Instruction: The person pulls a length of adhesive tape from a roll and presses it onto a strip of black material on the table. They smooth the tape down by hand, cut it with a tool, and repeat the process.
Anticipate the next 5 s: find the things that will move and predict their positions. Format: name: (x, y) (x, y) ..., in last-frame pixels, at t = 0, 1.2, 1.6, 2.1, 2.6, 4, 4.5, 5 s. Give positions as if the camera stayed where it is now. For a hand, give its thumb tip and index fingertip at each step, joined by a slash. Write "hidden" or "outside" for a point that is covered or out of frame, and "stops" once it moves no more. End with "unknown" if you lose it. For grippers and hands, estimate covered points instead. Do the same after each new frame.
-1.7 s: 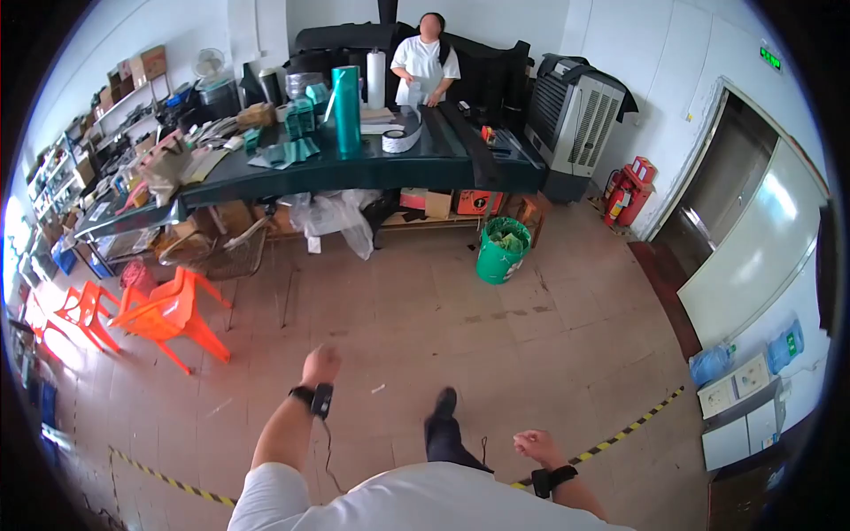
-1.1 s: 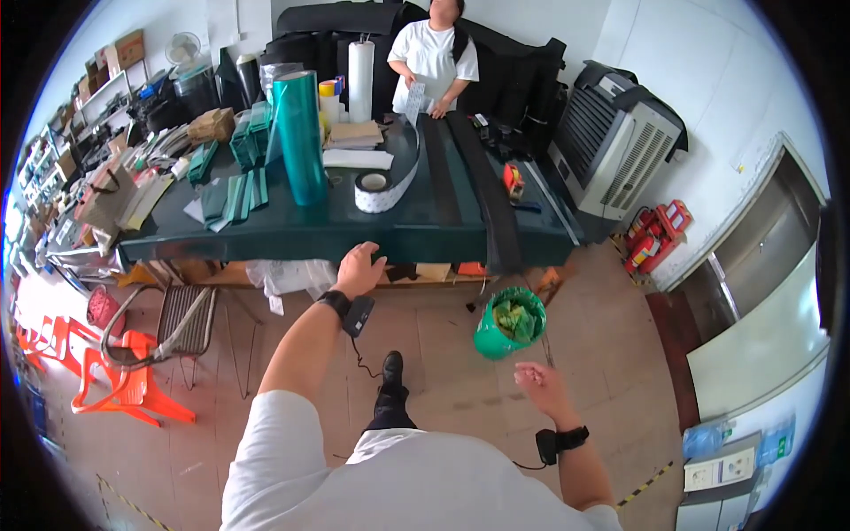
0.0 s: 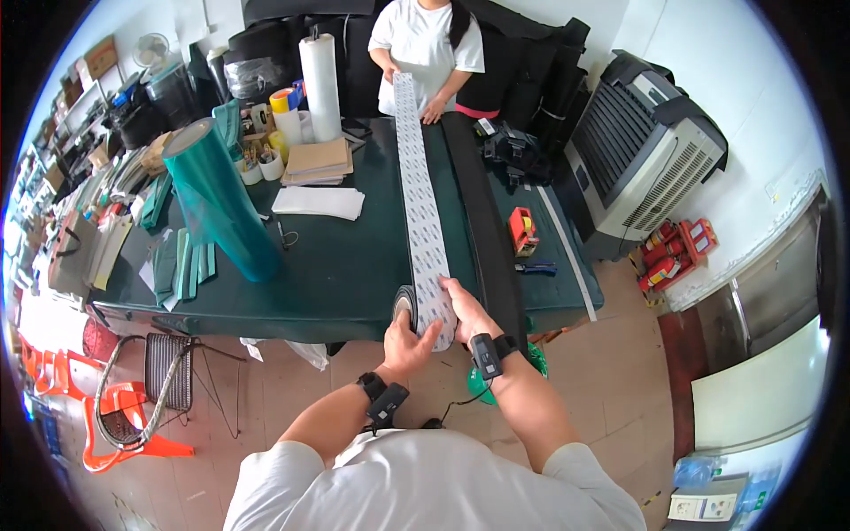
roll of white printed adhesive tape: (425, 316) (435, 363) (438, 361) (442, 356) stops
left hand: (435, 324)/(416, 315) (421, 328)/(435, 342) (450, 365)/(433, 366) (444, 348)/(433, 354) (413, 297)/(417, 282) (416, 306)/(418, 285) stops
right hand: (442, 273)/(424, 292) (442, 352)/(445, 349) (453, 326)/(435, 334) (453, 323)/(441, 335) (449, 331)/(444, 343) (446, 329)/(442, 343) stops

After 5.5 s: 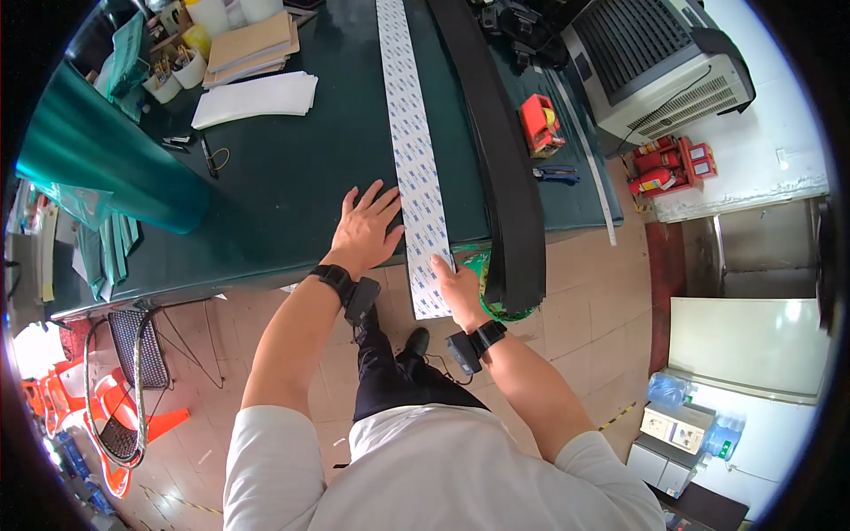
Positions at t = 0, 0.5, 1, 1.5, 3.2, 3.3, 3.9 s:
roll of white printed adhesive tape: (430, 285) (432, 284) (430, 283) (428, 285) (421, 313) (423, 310) (421, 287)
right hand: (436, 256)/(437, 277) (438, 256)/(435, 267) (435, 256)/(438, 274) (433, 253)/(435, 276) (425, 285)/(429, 298) (428, 280)/(428, 295) (432, 277)/(425, 272)

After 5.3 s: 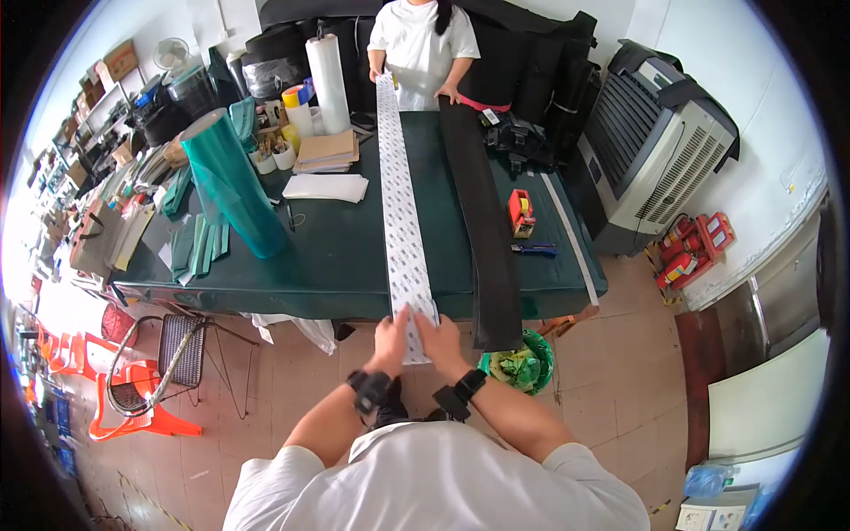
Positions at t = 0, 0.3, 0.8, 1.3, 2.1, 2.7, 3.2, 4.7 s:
left hand: (405, 309)/(410, 315) (401, 303)/(407, 313) (407, 315)/(408, 316) (416, 326)/(396, 324) (426, 337)/(406, 331) (413, 306)/(409, 317) (416, 312)/(417, 322) (396, 291)/(394, 293)
right hand: (417, 318)/(425, 325) (416, 337)/(423, 330) (418, 319)/(422, 322) (420, 293)/(408, 307) (437, 294)/(417, 307) (429, 320)/(429, 315) (426, 319)/(429, 325) (444, 309)/(436, 325)

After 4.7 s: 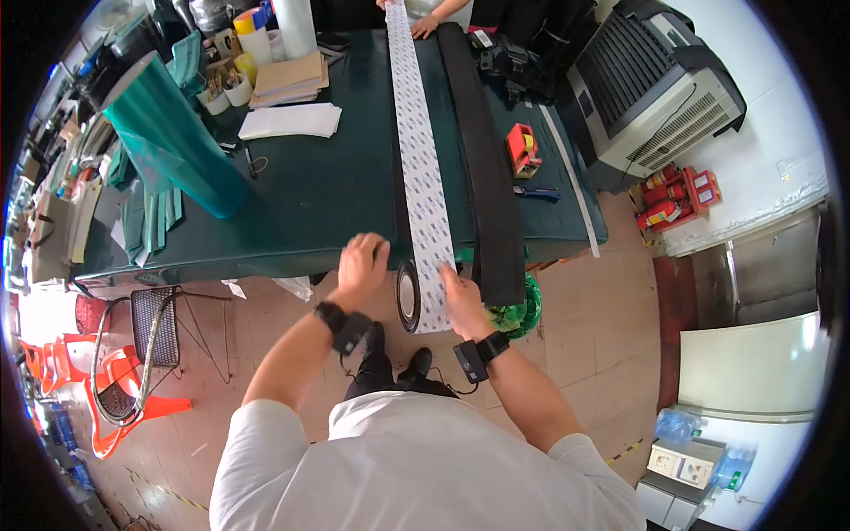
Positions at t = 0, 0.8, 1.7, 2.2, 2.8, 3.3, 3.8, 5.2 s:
roll of white printed adhesive tape: (425, 297) (443, 292) (421, 299) (420, 297) (421, 297) (422, 301) (424, 300) (409, 308)
left hand: (388, 246)/(385, 248) (409, 223)/(413, 207) (397, 230)/(401, 199) stops
right hand: (444, 265)/(433, 281) (468, 261)/(456, 277) (435, 269)/(430, 288) (432, 266)/(429, 284) (432, 266)/(430, 288) (429, 270)/(431, 296) (430, 271)/(432, 293) (413, 284)/(423, 301)

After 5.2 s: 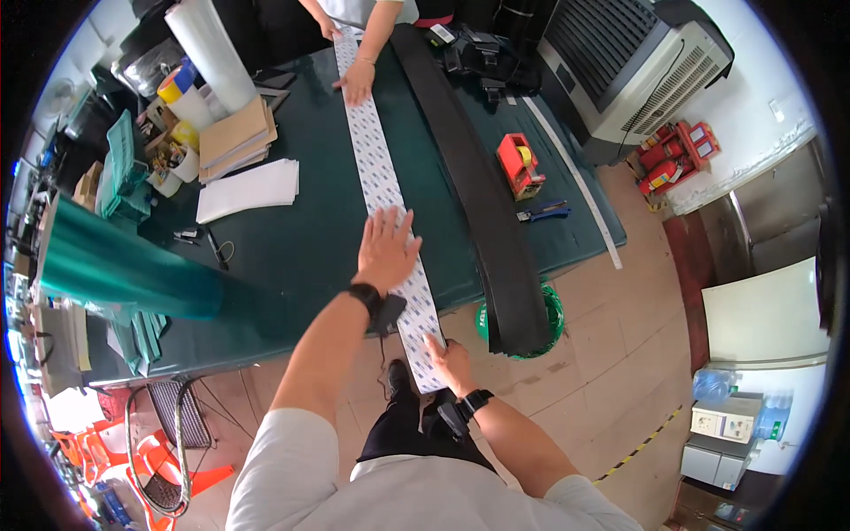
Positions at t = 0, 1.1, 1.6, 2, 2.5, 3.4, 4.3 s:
roll of white printed adhesive tape: (428, 364) (433, 372) (418, 375) (431, 375) (430, 386) (422, 399) (431, 387)
left hand: (419, 242)/(410, 211) (422, 342)/(380, 312) (396, 333)/(413, 331) (428, 368)/(403, 364) (399, 364)/(414, 352) (393, 369)/(414, 359) (413, 355)/(415, 356)
right hand: (426, 340)/(440, 351) (431, 349)/(437, 359) (424, 370)/(427, 357) (441, 339)/(420, 343) (431, 364)/(438, 358) (421, 376)/(427, 357) (428, 372)/(438, 357)

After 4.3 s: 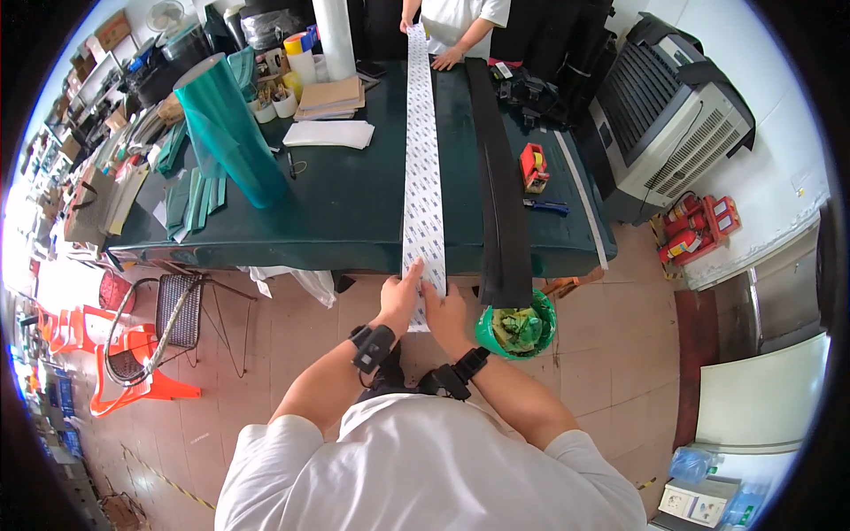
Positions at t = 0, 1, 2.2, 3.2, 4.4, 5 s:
left hand: (416, 262)/(416, 280) (423, 280)/(409, 287) (429, 293)/(413, 289) (429, 264)/(416, 283) (406, 228)/(411, 207) unknown
right hand: (423, 283)/(434, 288) (436, 267)/(428, 269) (437, 267)/(425, 280) (435, 276)/(437, 288) (436, 279)/(435, 302) (429, 277)/(430, 294)

